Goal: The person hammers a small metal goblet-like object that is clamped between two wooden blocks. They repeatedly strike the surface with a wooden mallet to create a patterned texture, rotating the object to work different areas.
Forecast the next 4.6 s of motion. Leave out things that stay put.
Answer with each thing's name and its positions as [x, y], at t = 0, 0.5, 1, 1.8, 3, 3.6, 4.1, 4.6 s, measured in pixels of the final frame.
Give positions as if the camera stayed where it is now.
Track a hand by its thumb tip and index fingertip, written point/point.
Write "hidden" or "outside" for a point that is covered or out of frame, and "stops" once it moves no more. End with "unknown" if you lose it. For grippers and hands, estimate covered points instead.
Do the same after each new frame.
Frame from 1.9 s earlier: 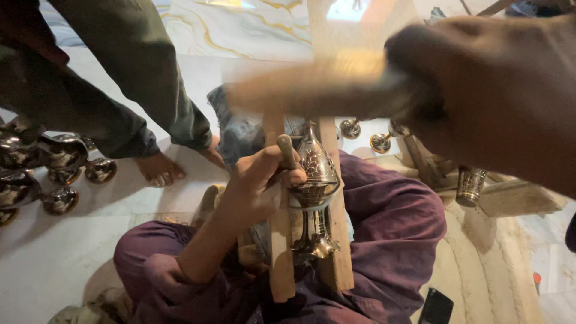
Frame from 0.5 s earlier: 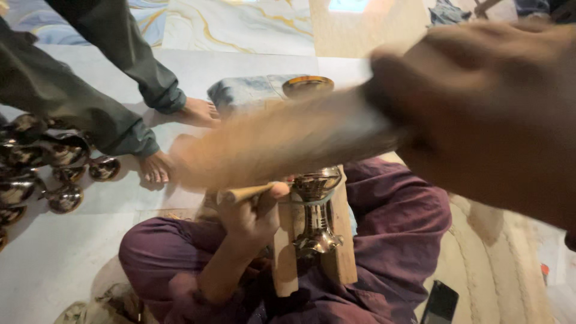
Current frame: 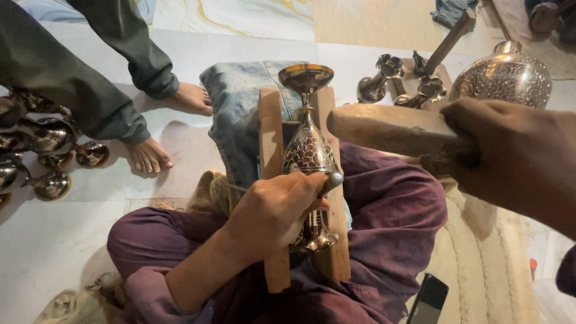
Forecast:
wooden stick mallet: [423, 133] [427, 140] [398, 99] [402, 133] [423, 127] [374, 83] [372, 114] [388, 124]
small metal chisel: [324, 184] [327, 180] [304, 176] [314, 182] [322, 192] [293, 181] [287, 186] [297, 188]
left hand: [322, 202]/[326, 177] [327, 199]/[331, 168] [317, 198]/[307, 165] [324, 207]/[310, 180] [322, 215]/[323, 190] [309, 201]/[297, 187] [306, 198]/[291, 195] [313, 201]/[297, 193]
right hand: [442, 154]/[449, 130] [434, 153]/[449, 105] [423, 141]/[415, 106] [420, 161]/[423, 126] [415, 159]/[419, 125] [398, 126]/[384, 89] [399, 114]/[394, 95] [416, 130]/[409, 101]

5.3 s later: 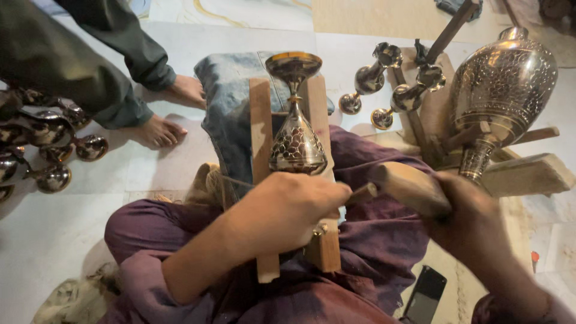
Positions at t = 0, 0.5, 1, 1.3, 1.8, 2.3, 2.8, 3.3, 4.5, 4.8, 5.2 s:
wooden stick mallet: [421, 193] [371, 247] [366, 236] [381, 202] [389, 173] [422, 148] [407, 134] [404, 132] [428, 121] [419, 92] [419, 78]
small metal chisel: [351, 197] [267, 53] [304, 42] [326, 152] [346, 151] [348, 150] [327, 151] [327, 147] [325, 152] [314, 153] [315, 155]
left hand: [327, 216]/[337, 203] [274, 69]/[272, 59] [302, 63]/[294, 45] [332, 181]/[329, 153] [312, 183]/[318, 172] [313, 181]/[325, 164] [302, 176]/[311, 160] [306, 176]/[310, 164] [320, 181]/[315, 160] [315, 179]/[306, 161] [315, 180]/[311, 158]
right hand: [420, 207]/[434, 181] [351, 293]/[339, 250] [348, 265]/[340, 233] [364, 229]/[366, 198] [390, 206]/[390, 161] [409, 173]/[420, 130] [415, 160]/[412, 111] [412, 149]/[404, 113] [416, 142]/[417, 79] [419, 134]/[397, 79] [425, 125]/[412, 54]

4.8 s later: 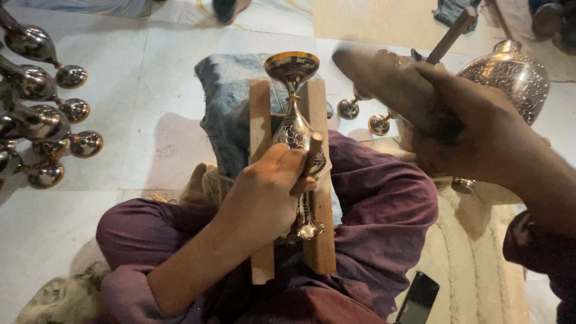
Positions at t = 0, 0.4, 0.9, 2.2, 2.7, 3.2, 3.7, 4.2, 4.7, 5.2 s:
wooden stick mallet: [416, 99] [417, 85] [418, 92] [366, 98] [443, 133] [441, 132] [472, 104] [437, 109] [446, 143] [462, 110]
small metal chisel: [311, 156] [312, 157] [315, 168] [293, 163] [344, 124] [349, 120] [348, 124] [340, 127] [337, 157] [320, 125]
left hand: [312, 181]/[303, 163] [312, 182]/[309, 161] [316, 188]/[317, 165] [306, 188]/[296, 171] [344, 155]/[333, 126] [338, 153]/[335, 124] [332, 155]/[328, 132] [329, 158]/[322, 137] [324, 172]/[326, 154] [323, 150]/[307, 135]
right hand: [415, 140]/[395, 85] [422, 131]/[410, 61] [429, 130]/[412, 66] [402, 122]/[359, 72] [427, 180]/[437, 120] [433, 169]/[448, 128] [444, 136]/[457, 94] [447, 141]/[463, 92] [445, 149]/[475, 96] [452, 136]/[472, 93]

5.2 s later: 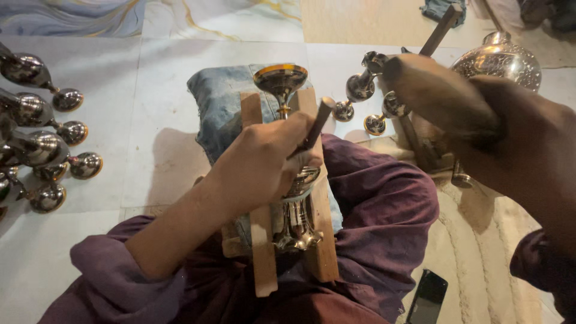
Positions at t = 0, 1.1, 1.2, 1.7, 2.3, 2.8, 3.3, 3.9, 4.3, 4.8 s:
wooden stick mallet: [455, 106] [444, 102] [452, 106] [477, 77] [425, 80] [420, 129] [423, 85] [473, 18] [420, 36] [390, 98]
small metal chisel: [314, 131] [321, 150] [322, 156] [305, 135] [309, 138] [305, 171] [303, 137] [296, 128] [296, 137] [295, 160]
left hand: [319, 156]/[302, 143] [320, 174]/[323, 143] [321, 178]/[316, 155] [313, 160]/[305, 135] [316, 159]/[311, 132] [316, 184]/[305, 165] [311, 160]/[304, 134] [308, 156]/[299, 133] [303, 156]/[299, 133] [302, 170]/[290, 162]
right hand: [446, 133]/[463, 90] [441, 122]/[463, 84] [450, 131]/[444, 92] [449, 107]/[488, 62] [439, 93]/[453, 69] [441, 138]/[451, 86] [441, 95]/[445, 50] [434, 74]/[447, 42] [418, 79]/[424, 51] [429, 102]/[412, 54]

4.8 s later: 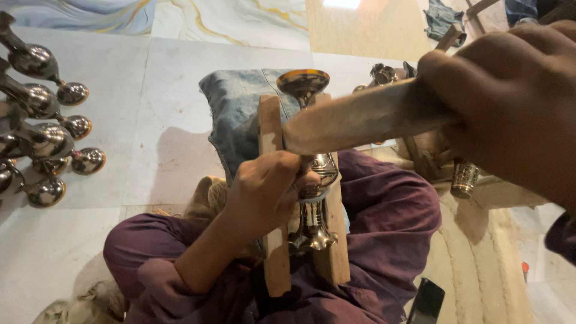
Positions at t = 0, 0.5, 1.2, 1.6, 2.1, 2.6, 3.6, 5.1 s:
wooden stick mallet: [400, 108] [400, 121] [387, 85] [377, 82] [373, 135] [408, 119] [401, 146] [336, 108]
small metal chisel: [305, 163] [305, 170] [307, 142] [291, 148] [297, 167] [303, 185] [324, 188] [289, 187]
left hand: [311, 173]/[301, 165] [310, 178]/[303, 170] [312, 160]/[308, 140] [305, 165]/[293, 152] [291, 190]/[297, 179] [317, 209]/[311, 174] [325, 214]/[322, 186] [311, 205]/[294, 202]
right hand: [438, 113]/[425, 67] [453, 125]/[441, 77] [422, 92]/[427, 59] [417, 82]/[416, 59] [416, 143]/[405, 76] [432, 148]/[435, 110] [415, 162]/[425, 138] [381, 123]/[364, 96]

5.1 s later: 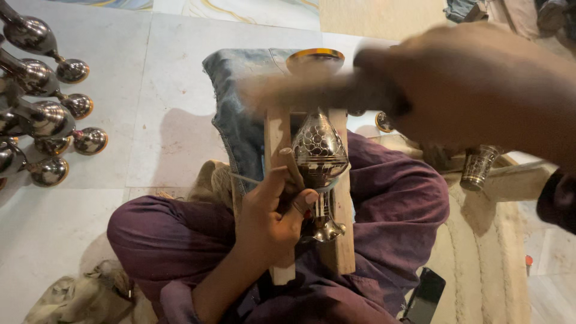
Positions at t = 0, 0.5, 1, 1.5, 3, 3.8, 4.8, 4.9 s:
wooden stick mallet: [347, 93] [386, 104] [442, 169] [380, 240] [401, 118] [457, 137] [462, 85] [456, 98]
small metal chisel: [294, 174] [312, 175] [354, 179] [282, 43] [320, 174] [358, 121] [346, 125] [347, 132]
left hand: [316, 193]/[299, 189] [325, 195]/[314, 176] [341, 198]/[346, 188] [291, 65]/[287, 57] [328, 196]/[320, 172] [350, 158]/[345, 126] [341, 153]/[330, 138] [340, 161]/[332, 142]
right hand: [393, 109]/[377, 80] [426, 115]/[417, 91] [449, 185]/[456, 159] [359, 284]/[344, 232] [425, 151]/[403, 86] [448, 175]/[462, 119] [465, 122]/[446, 75] [453, 124]/[459, 105]

